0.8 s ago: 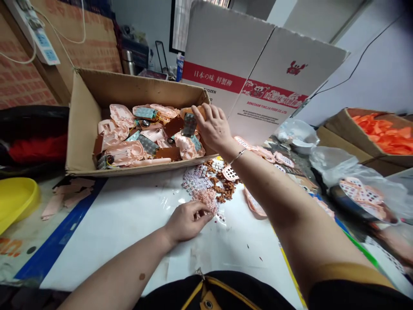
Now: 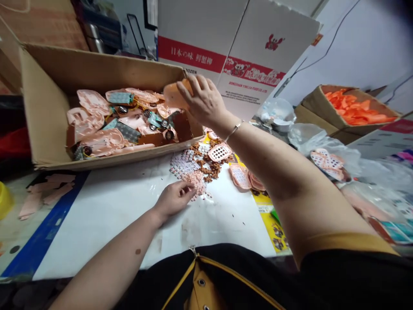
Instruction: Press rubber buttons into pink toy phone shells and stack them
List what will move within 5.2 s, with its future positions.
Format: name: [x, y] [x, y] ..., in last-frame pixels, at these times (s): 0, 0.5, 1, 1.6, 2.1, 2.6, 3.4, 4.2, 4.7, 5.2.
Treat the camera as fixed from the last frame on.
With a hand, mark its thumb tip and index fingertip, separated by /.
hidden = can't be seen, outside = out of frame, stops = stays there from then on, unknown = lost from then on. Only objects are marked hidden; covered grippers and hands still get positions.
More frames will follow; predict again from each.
pink phone shell with wired circuit board: [179, 93] [167, 97] [171, 97] stops
pink toy phone shell: [219, 152] [219, 152] [219, 151] [216, 161] [192, 172] [182, 171] [186, 177] [171, 171] [168, 170] [182, 175]
white rubber keypad: hidden hidden hidden hidden hidden hidden [210, 150] [210, 150] [208, 150] [207, 168]
left hand: [196, 191]/[194, 189] [195, 188]/[192, 186] [186, 179]/[183, 179] [191, 178]/[185, 177] [175, 153]/[204, 158] [170, 154]/[191, 158] [177, 161]/[193, 164] [159, 155]/[178, 156] [155, 155]/[175, 156] [169, 158]/[185, 159]
right hand: [184, 109]/[176, 84] [182, 120]/[175, 106] [226, 149]/[227, 146] [226, 151]/[227, 154] [219, 161]/[216, 159] [210, 195]/[210, 196] [191, 208]/[187, 197] [205, 167]/[203, 169] [199, 162]/[196, 164] [212, 169]/[208, 168]

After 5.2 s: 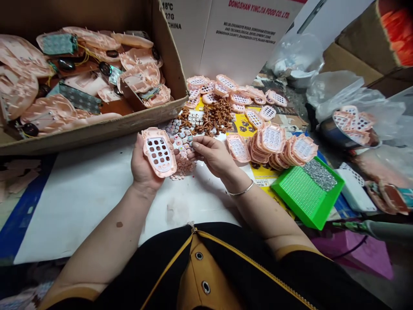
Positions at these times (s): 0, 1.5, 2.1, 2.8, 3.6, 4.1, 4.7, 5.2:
pink toy phone shell: [159, 152] [170, 159] [168, 155] [239, 144] stops
white rubber keypad: [185, 143] [171, 158] [168, 153] [237, 143] hidden hidden hidden hidden
white rubber keypad: hidden hidden hidden [197, 116] [197, 116] [195, 112] [190, 135] [191, 140]
left hand: [136, 133]/[159, 133] [157, 138]/[175, 140] [148, 134]/[174, 139] [170, 140]/[186, 142] [158, 134]/[175, 138] [150, 132]/[167, 137] [171, 144]/[174, 141] [162, 141]/[160, 138]
right hand: [192, 144]/[192, 142] [171, 180]/[169, 159] [167, 188]/[164, 165] [244, 158]/[236, 154] [209, 132]/[212, 130] [201, 117]/[200, 115] [202, 138]/[196, 139] [193, 130]/[190, 128]

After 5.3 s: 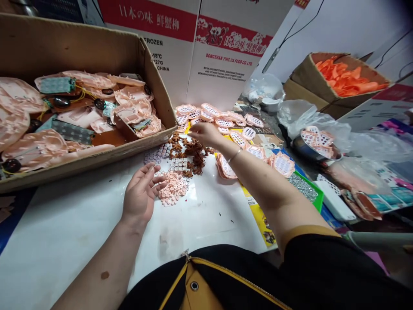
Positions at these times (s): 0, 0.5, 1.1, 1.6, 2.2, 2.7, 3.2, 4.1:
pink toy phone shell: hidden [199, 116] [205, 134] [169, 179] [165, 181] [134, 172] [155, 177] [167, 186]
pink toy phone shell: hidden [196, 122] [196, 138] stops
white rubber keypad: [179, 164] [179, 164] [179, 164] hidden hidden [179, 162] [195, 170] [166, 182]
left hand: [155, 168]/[153, 165] [153, 169]/[153, 166] [161, 170]/[159, 167] [155, 184]/[173, 168] [157, 170]/[171, 165] [97, 160]/[142, 153] [142, 169]/[158, 156] [160, 192]/[172, 166]
right hand: [189, 135]/[189, 133] [200, 120]/[202, 119] [209, 139]/[204, 133] [184, 197]/[170, 192] [200, 173]/[190, 170] [182, 162]/[180, 161] [207, 175]/[198, 180] [175, 181]/[174, 176]

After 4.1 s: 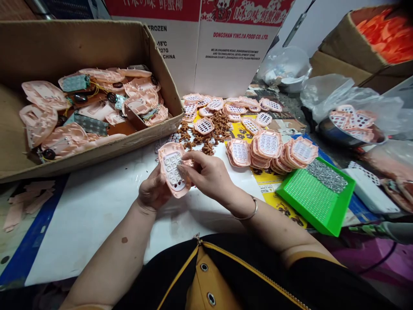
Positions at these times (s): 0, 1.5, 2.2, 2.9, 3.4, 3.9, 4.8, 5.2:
pink toy phone shell: [174, 170] [157, 160] [143, 156] [151, 158] [175, 166] [168, 164] [240, 150] [239, 151]
white rubber keypad: [173, 166] [157, 158] [143, 154] [150, 158] [174, 164] [168, 163] [240, 149] [239, 150]
left hand: [166, 174]/[179, 153] [140, 163]/[157, 136] [122, 148]/[144, 134] [135, 160]/[153, 137] [167, 169]/[177, 148] [156, 164]/[171, 143] [173, 164]/[184, 151] [163, 159]/[176, 149]
right hand: [182, 166]/[181, 162] [211, 167]/[206, 154] [207, 177]/[206, 177] [199, 164]/[195, 164] [188, 176]/[186, 177] [178, 205]/[175, 187] [242, 160]/[238, 162] [217, 144]/[215, 146]

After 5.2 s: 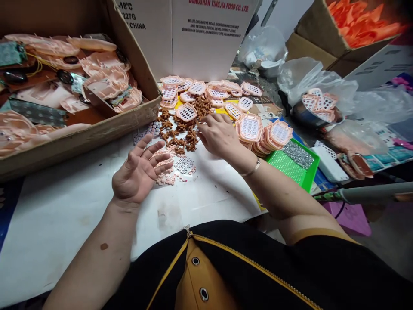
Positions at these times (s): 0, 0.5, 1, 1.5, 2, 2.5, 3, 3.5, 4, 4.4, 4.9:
pink toy phone shell: [187, 113] [190, 115] [146, 165] [141, 160] [149, 163] [147, 160] [132, 158] [132, 156] [132, 157] [137, 158] [136, 158]
white rubber keypad: [184, 164] [184, 164] [184, 164] [184, 164] [184, 164] [184, 164] [184, 164] [184, 164] [182, 158] [187, 147] [185, 150]
left hand: [137, 151]/[154, 139] [130, 148]/[148, 139] [138, 161]/[155, 145] [98, 140]/[143, 136] [114, 157]/[152, 142] [102, 149]/[147, 136] [65, 144]/[128, 136] [63, 144]/[128, 134] [66, 145]/[125, 130] [78, 145]/[128, 128] [83, 145]/[132, 129]
right hand: [199, 131]/[198, 134] [198, 123]/[198, 132] [173, 186]/[168, 185] [194, 171]/[191, 172] [160, 185]/[157, 181] [166, 191]/[155, 184] [196, 158]/[193, 155] [183, 148]/[181, 145] [187, 157]/[183, 155] [189, 146]/[189, 147] [189, 150]/[191, 148]

